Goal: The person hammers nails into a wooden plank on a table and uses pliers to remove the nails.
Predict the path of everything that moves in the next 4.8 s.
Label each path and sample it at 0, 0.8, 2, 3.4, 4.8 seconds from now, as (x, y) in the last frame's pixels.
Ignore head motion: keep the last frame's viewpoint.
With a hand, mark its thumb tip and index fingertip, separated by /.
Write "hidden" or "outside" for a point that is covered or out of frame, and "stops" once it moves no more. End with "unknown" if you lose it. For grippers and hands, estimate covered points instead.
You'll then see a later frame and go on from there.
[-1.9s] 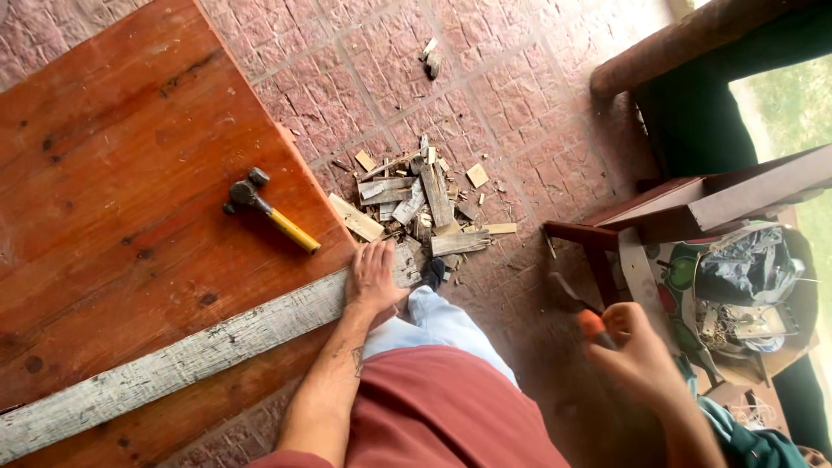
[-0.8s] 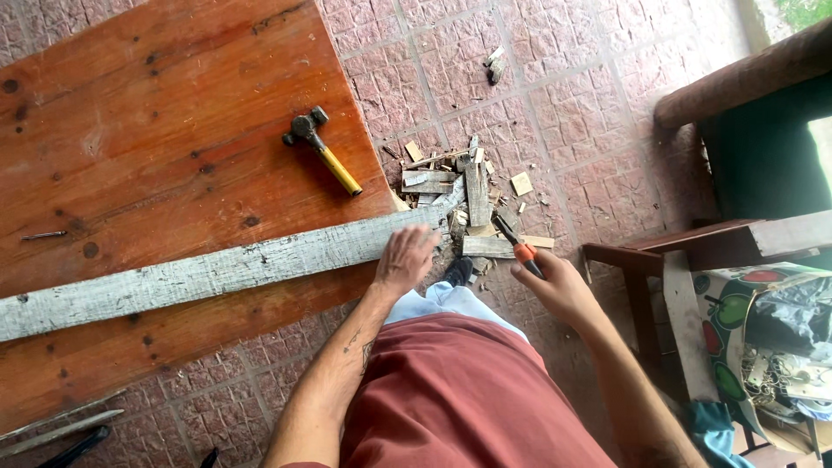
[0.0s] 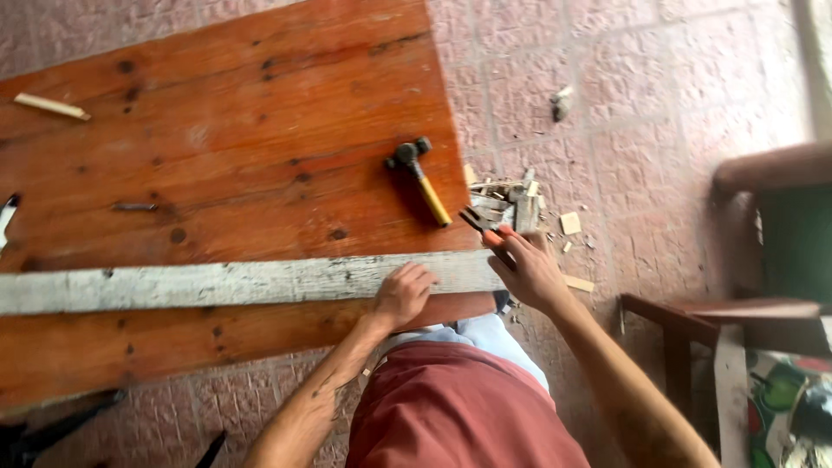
long weathered gray-white wooden plank: (221, 283) (270, 280) (397, 297) (416, 273) (418, 274)
pliers with orange handles: (491, 235) (370, 197) stops
left hand: (429, 285)/(435, 282) (269, 292)/(275, 249) (398, 289)/(377, 297) (434, 300)/(432, 251) (436, 300)/(434, 251)
right hand: (485, 261)/(500, 256) (392, 298)/(380, 253) (508, 306)/(518, 302) (502, 254)/(506, 252) (497, 251)/(501, 248)

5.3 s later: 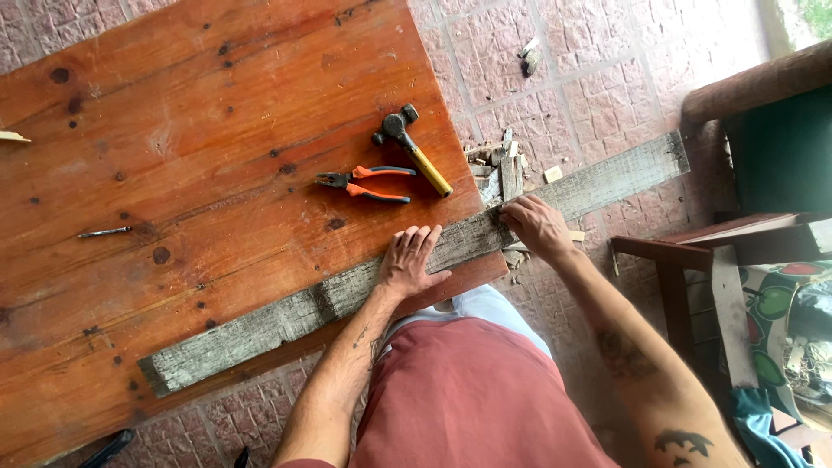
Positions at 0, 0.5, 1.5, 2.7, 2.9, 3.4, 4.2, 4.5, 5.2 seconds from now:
hammer with yellow handle: (415, 151) (415, 151) (415, 151) (415, 151) (415, 151) (453, 121) (544, 255) (541, 249) (542, 244)
left hand: (449, 275)/(438, 226) (448, 274)/(439, 226) (449, 276)/(441, 226) (450, 276)/(440, 226) (450, 273)/(439, 224) (452, 274)/(442, 223) (491, 263)/(480, 205) stops
right hand: (502, 215)/(504, 211) (508, 232)/(510, 230) (512, 234)/(514, 232) (510, 229)/(515, 230) (492, 192)/(496, 195) (458, 141)/(459, 115) (537, 266)/(536, 280) (536, 256)/(536, 273) (537, 250)/(538, 270)

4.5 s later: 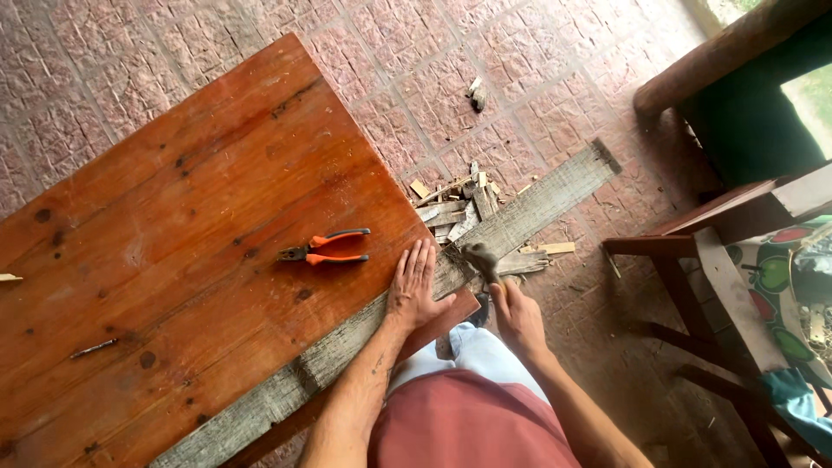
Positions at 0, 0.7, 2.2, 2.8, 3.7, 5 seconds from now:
hammer with yellow handle: (494, 278) (490, 274) (479, 260) (525, 288) (337, 304) (305, 285)
left hand: (456, 299)/(433, 247) (455, 295)/(432, 245) (456, 296)/(432, 248) (455, 238)/(453, 241) (271, 318)/(282, 307) (464, 293)/(441, 248)
right hand: (493, 285)/(500, 301) (490, 280)/(499, 299) (478, 267)/(487, 281) (529, 295)/(531, 313) (348, 310)/(350, 295) (453, 252)/(457, 251)

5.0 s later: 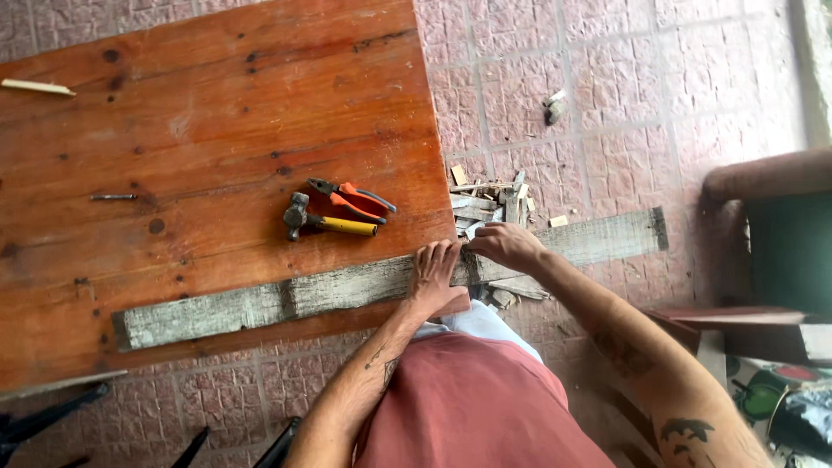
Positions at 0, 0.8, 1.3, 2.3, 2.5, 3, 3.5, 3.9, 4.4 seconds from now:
long weathered gray-white wooden plank: (400, 276) (390, 276) (400, 278) (404, 305) (406, 308) (399, 308) (403, 301) (404, 301) (404, 294)
pliers with orange handles: (348, 199) (364, 174) (542, 232) (544, 282) (546, 290) (543, 279) (554, 298) stops
left hand: (463, 293)/(460, 242) (380, 288)/(381, 275) (441, 296)/(443, 251) (442, 348)/(440, 281) (439, 349)/(443, 281) (435, 353)/(447, 279) (438, 345)/(442, 271) (441, 345)/(441, 273) (442, 334)/(437, 265)
right hand: (470, 251)/(474, 252) (365, 179)/(374, 173) (537, 257)/(552, 247) (558, 269)/(567, 285) (551, 283)/(571, 295) (581, 299)/(564, 282) (568, 315)/(577, 306) (587, 297)/(568, 304) (571, 322)/(570, 308)

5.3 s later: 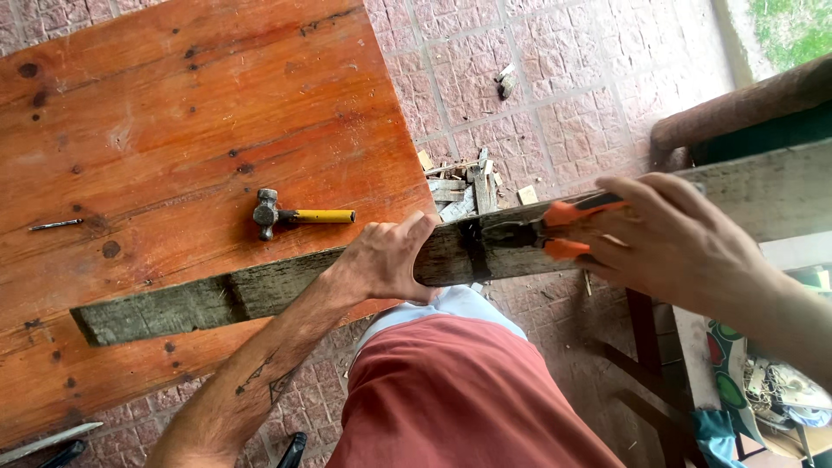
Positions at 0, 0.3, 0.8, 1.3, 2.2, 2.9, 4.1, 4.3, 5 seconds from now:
hammer with yellow handle: (300, 216) (300, 216) (300, 216) (300, 216) (324, 199) (516, 246) (494, 226) (483, 236) (496, 236)
pliers with orange handles: (567, 230) (616, 201) (536, 256) (448, 243) (265, 268) (326, 214) stops
left hand: (450, 296)/(432, 226) (452, 294)/(440, 219) (437, 270)/(441, 225) (449, 252)/(460, 260) (277, 270)/(264, 271) (453, 270)/(440, 213) (462, 263)/(444, 205) stops
right hand: (590, 258)/(564, 231) (621, 243)/(640, 209) (529, 279)/(541, 284) (445, 272)/(455, 269) (345, 212)/(346, 204) (507, 264)/(507, 287) (493, 244)/(507, 258) (481, 249)/(492, 265) (495, 252)/(500, 269)

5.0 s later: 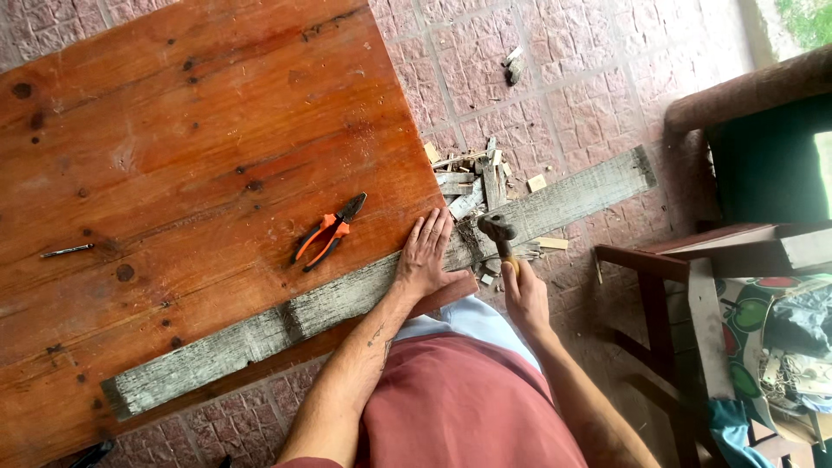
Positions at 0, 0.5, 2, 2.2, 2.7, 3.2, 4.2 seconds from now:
long weathered gray-white wooden plank: (397, 276) (396, 269) (360, 289) (358, 290) (354, 292) (356, 288) (359, 286)
hammer with yellow handle: (506, 251) (533, 252) (411, 167) stops
left hand: (469, 276)/(451, 218) (415, 282)/(402, 248) (391, 303)/(370, 255) (391, 302)/(371, 255) (389, 302)/(376, 250) stops
right hand: (504, 265)/(510, 280) (532, 266)/(530, 282) (420, 183)/(428, 169) (418, 196)/(430, 191) (429, 236)/(439, 244) (522, 233)/(530, 235) (438, 263)/(448, 264)

